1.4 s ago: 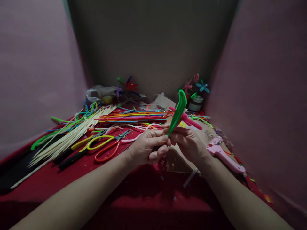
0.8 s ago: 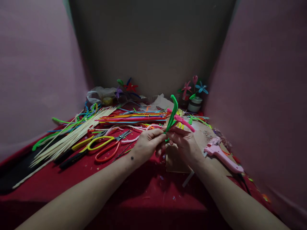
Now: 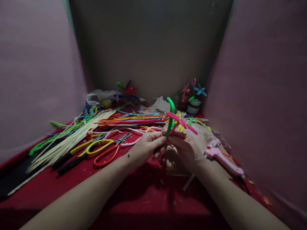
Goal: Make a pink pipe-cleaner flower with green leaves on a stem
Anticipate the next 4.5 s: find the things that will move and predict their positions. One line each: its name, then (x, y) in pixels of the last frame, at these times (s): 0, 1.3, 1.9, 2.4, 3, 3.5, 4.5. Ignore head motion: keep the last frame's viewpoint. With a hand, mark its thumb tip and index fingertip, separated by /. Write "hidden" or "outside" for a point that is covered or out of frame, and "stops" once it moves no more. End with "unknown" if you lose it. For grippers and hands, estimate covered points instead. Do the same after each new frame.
left hand: (169, 138)/(168, 146) (168, 139)/(169, 141) (167, 135)/(167, 136) (166, 136)/(165, 140) (168, 138)/(165, 145) (166, 136)/(164, 143) (164, 141)/(163, 148)

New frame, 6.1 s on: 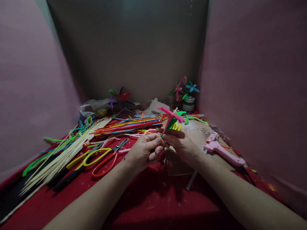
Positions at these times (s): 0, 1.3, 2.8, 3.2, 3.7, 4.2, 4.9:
pink pipe-cleaner flower with green leaf and stem: (167, 126) (169, 127) (159, 132) (159, 134) (161, 133) (162, 134) (163, 133)
left hand: (164, 137)/(163, 145) (163, 140)/(162, 146) (163, 139)/(162, 130) (164, 138)/(157, 141) (164, 139)/(162, 136) (162, 144)/(168, 140) (160, 139)/(160, 129)
right hand: (164, 137)/(159, 132) (165, 134)/(161, 137) (157, 148)/(151, 143) (155, 149)/(152, 145) (157, 148)/(154, 145) (158, 146)/(154, 145) (159, 144)/(155, 141)

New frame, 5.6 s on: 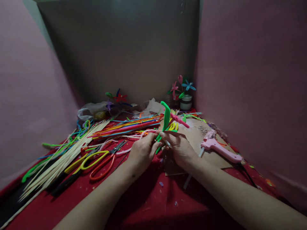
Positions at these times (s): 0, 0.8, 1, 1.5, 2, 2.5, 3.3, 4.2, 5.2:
left hand: (160, 143)/(159, 141) (159, 137)/(157, 144) (159, 138)/(158, 144) (158, 143)/(158, 142) (159, 138)/(162, 143) (158, 139)/(159, 142) (159, 143)/(158, 134) (157, 136)/(157, 144) (159, 138)/(158, 148)
right hand: (162, 132)/(157, 131) (159, 134)/(153, 134) (158, 135)/(152, 134) (160, 135)/(154, 137) (158, 134)/(151, 133) (159, 136)/(158, 142) (161, 135)/(156, 133) (158, 136)/(151, 133) (158, 136)/(150, 134)

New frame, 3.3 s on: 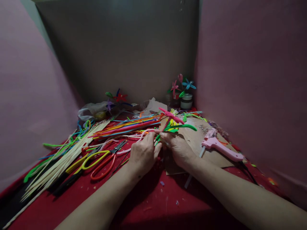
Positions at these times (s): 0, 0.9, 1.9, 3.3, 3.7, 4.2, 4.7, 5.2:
pink pipe-cleaner flower with green leaf and stem: (167, 127) (165, 123) (164, 125) (155, 131) (155, 131) (155, 133) (159, 133) (164, 124)
left hand: (159, 143)/(158, 133) (157, 136)/(158, 143) (159, 137)/(159, 147) (153, 137)/(151, 137) (153, 137)/(151, 142) (150, 135)/(151, 134) (143, 133)/(147, 132) (152, 133)/(157, 138)
right hand: (161, 134)/(157, 133) (158, 135)/(151, 133) (158, 136)/(151, 134) (155, 145)/(152, 143) (157, 144)/(154, 143) (156, 147)/(150, 150) (157, 148)/(152, 150) (161, 136)/(158, 135)

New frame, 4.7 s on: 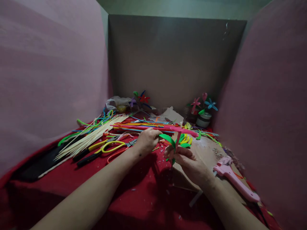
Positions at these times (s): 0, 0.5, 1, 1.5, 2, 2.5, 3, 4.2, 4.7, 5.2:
pink pipe-cleaner flower with green leaf and stem: (177, 142) (184, 136) (185, 137) (185, 140) (185, 136) (184, 138) (184, 139) (183, 137) stops
left hand: (160, 137)/(163, 137) (172, 140)/(174, 146) (175, 149)/(175, 153) (173, 147)/(177, 148) (177, 147)/(179, 149) (172, 150)/(174, 148) (176, 149)/(171, 159) (181, 153)/(179, 155) (177, 148)/(175, 154) (177, 148)/(178, 153)
right hand: (175, 155)/(170, 156) (179, 146)/(177, 144) (179, 143)/(173, 142) (177, 146)/(171, 146) (176, 146)/(171, 141) (177, 145)/(170, 141) (176, 145)/(170, 148) (177, 143)/(175, 152) (176, 145)/(169, 143) (179, 145)/(172, 142)

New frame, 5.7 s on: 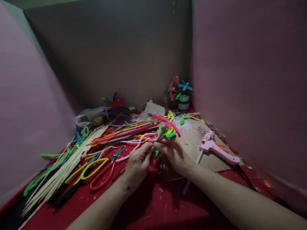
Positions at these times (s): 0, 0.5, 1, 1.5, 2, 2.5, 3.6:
left hand: (155, 150)/(157, 154) (154, 146)/(154, 154) (153, 149)/(156, 155) (158, 151)/(157, 151) (153, 151)/(155, 151) (156, 147)/(158, 151) (154, 150)/(158, 147)
right hand: (155, 144)/(148, 144) (155, 144)/(150, 144) (154, 145)/(151, 147) (159, 142)/(155, 148) (156, 145)/(152, 150) (153, 146)/(149, 150) (154, 146)/(150, 144)

